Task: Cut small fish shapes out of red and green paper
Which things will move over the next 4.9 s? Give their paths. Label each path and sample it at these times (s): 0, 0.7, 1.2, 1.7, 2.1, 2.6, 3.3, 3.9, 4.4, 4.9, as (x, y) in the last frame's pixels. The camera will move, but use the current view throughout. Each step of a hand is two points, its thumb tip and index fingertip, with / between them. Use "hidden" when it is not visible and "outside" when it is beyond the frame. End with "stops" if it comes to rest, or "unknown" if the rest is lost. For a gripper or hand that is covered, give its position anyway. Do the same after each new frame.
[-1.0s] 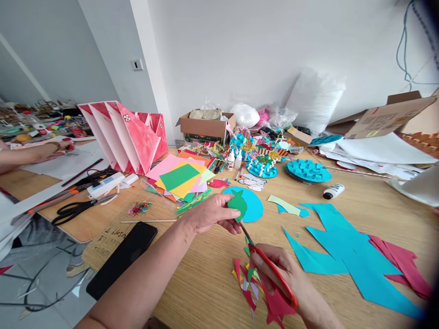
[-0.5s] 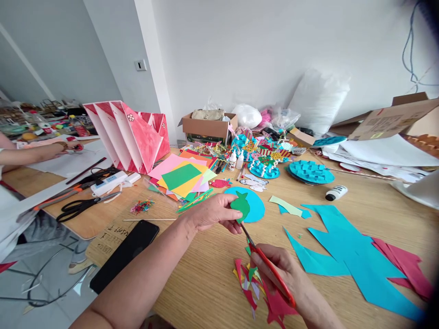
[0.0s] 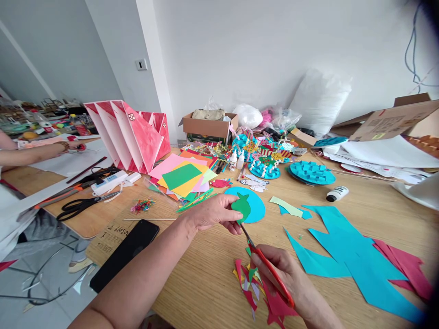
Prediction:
red-handled scissors: (268, 269) (267, 270) (268, 269) (267, 269) (297, 249) (311, 249) (292, 249) (272, 261) (272, 262) (273, 264)
green paper fish: (241, 207) (240, 206) (240, 205) (239, 205) (258, 218) (266, 235) (260, 243) (246, 232) stops
left hand: (247, 218)/(244, 216) (247, 217)/(243, 216) (248, 215)/(244, 214) (245, 214)/(243, 213) (269, 228)/(263, 224) (265, 235)/(265, 230) (263, 241)/(258, 240) (253, 223)/(249, 228) stops
right hand: (245, 253)/(261, 276) (246, 252)/(259, 276) (247, 249)/(259, 274) (248, 254)/(264, 276) (270, 242)/(277, 237) (282, 236)/(293, 238) (266, 239)/(274, 241) (256, 244)/(265, 265) (254, 246)/(263, 267) (257, 247)/(263, 269)

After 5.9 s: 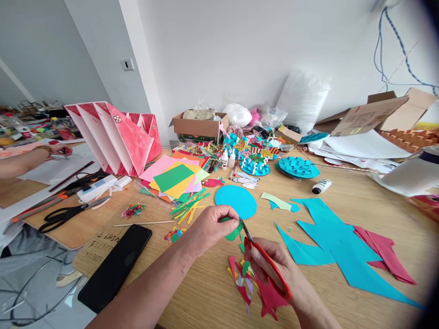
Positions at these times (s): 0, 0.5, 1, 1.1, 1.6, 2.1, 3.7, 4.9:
red-handled scissors: (265, 259) (266, 260) (266, 261) (265, 261) (261, 262) (263, 260) (275, 240) (284, 259)
green paper fish: (233, 231) (232, 232) (231, 232) (230, 232) (226, 231) (226, 230) (232, 216) hidden
left hand: (240, 222)/(238, 228) (239, 226)/(237, 228) (238, 226)/(235, 229) (237, 226)/(235, 229) (235, 226)/(232, 228) (234, 225)/(232, 227) (230, 207)/(228, 208) (230, 180)/(232, 181)
right hand: (247, 245)/(255, 267) (247, 246)/(255, 269) (247, 247)/(258, 271) (247, 247)/(260, 270) (243, 250)/(259, 272) (245, 250)/(259, 267) (248, 235)/(256, 240) (264, 238)/(268, 249)

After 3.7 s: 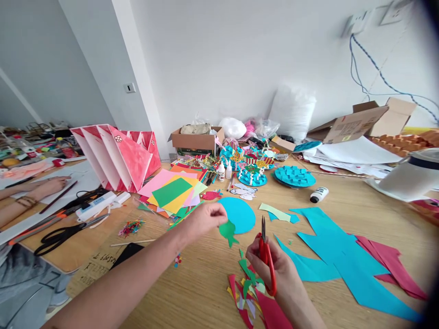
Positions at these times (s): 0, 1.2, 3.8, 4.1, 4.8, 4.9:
red-handled scissors: (265, 256) (295, 289) hidden outside stops
green paper fish: (228, 231) hidden (209, 194) stops
large red paper piece: (273, 313) (273, 313) (273, 313) (273, 313) (277, 304) (277, 305)
left hand: (226, 221)/(224, 223) (226, 193)/(229, 194) (277, 315)/(273, 310) (277, 313)/(274, 311) (256, 278)/(267, 283) (260, 286)/(268, 287)
right hand: (245, 251)/(253, 256) (260, 253)/(265, 265) unknown

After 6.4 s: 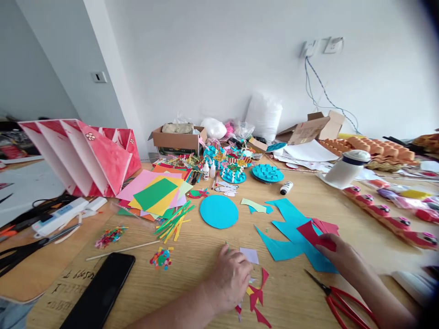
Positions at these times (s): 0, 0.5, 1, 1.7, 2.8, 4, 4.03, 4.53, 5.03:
lavender paper square: (249, 256) (249, 256) (249, 256) (246, 251) (248, 255) (247, 252) (247, 251) (246, 251) (245, 245)
left hand: (249, 277)/(251, 277) (236, 252)/(249, 253) (226, 249)/(234, 249) (228, 248)/(233, 249) (218, 276)/(231, 275) (238, 236)/(238, 239) (238, 236)/(238, 239) (238, 242)/(240, 244) (240, 243)/(242, 244)
right hand: (315, 243)/(318, 241) (291, 269)/(284, 264) (272, 273)/(263, 272) (251, 251)/(250, 245) (262, 268)/(261, 276) (250, 251)/(250, 248) (250, 251)/(250, 246) (247, 246)/(245, 241) (250, 242)/(248, 246)

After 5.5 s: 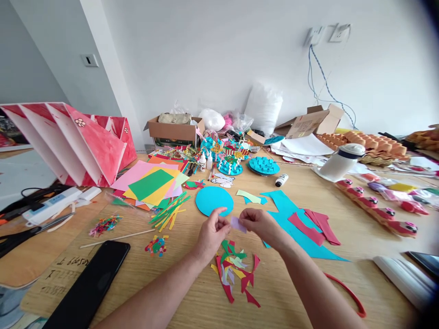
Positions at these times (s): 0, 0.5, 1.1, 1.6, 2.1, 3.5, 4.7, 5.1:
lavender paper square: (238, 224) (250, 199) stops
narrow red paper scrap: (256, 261) (256, 261) (256, 261) (255, 262) (255, 264) (245, 198) (253, 201) (253, 201)
small green paper scrap: hidden hidden hidden hidden hidden (231, 245) (232, 236) (231, 247)
left hand: (229, 225)/(227, 211) (220, 221)/(226, 214) (223, 225)/(232, 220) (220, 220)/(224, 218) (220, 223)/(225, 223) (221, 222)/(226, 221) (218, 220)/(224, 219) (224, 222)/(231, 224)
right hand: (237, 218)/(238, 220) (252, 197)/(252, 193) (252, 197)/(252, 193) (261, 260)/(257, 266) (261, 260)/(260, 268) (250, 204)/(248, 200) (231, 234)/(230, 232) (236, 245)/(232, 246)

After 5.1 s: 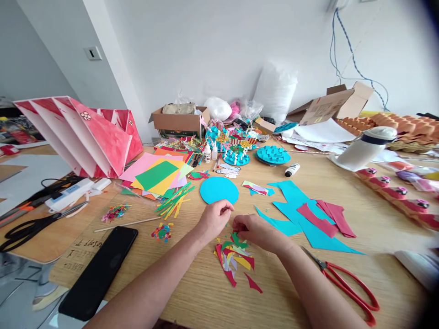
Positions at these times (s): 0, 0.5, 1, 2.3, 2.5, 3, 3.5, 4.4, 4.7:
small green paper scrap: (235, 236) (233, 221) (229, 209) (240, 208) (245, 205) (261, 189) (258, 190) stops
small red paper scrap: hidden hidden (232, 233) (242, 212) (247, 208) (263, 188) hidden hidden hidden
left hand: (228, 212)/(235, 213) (232, 229)/(237, 230) (231, 213)/(228, 211) (246, 210)/(238, 209) (250, 211)/(244, 206) (264, 189)/(262, 188) (255, 190)/(256, 186) (226, 215)/(228, 218) (223, 216)/(229, 218)
right hand: (240, 235)/(236, 235) (233, 229)/(235, 232) (241, 230)/(236, 231) (243, 206)/(245, 208) (249, 203)/(251, 207) (262, 200)/(261, 204) (237, 224)/(234, 224) (236, 221)/(234, 222) (232, 220)/(231, 221)

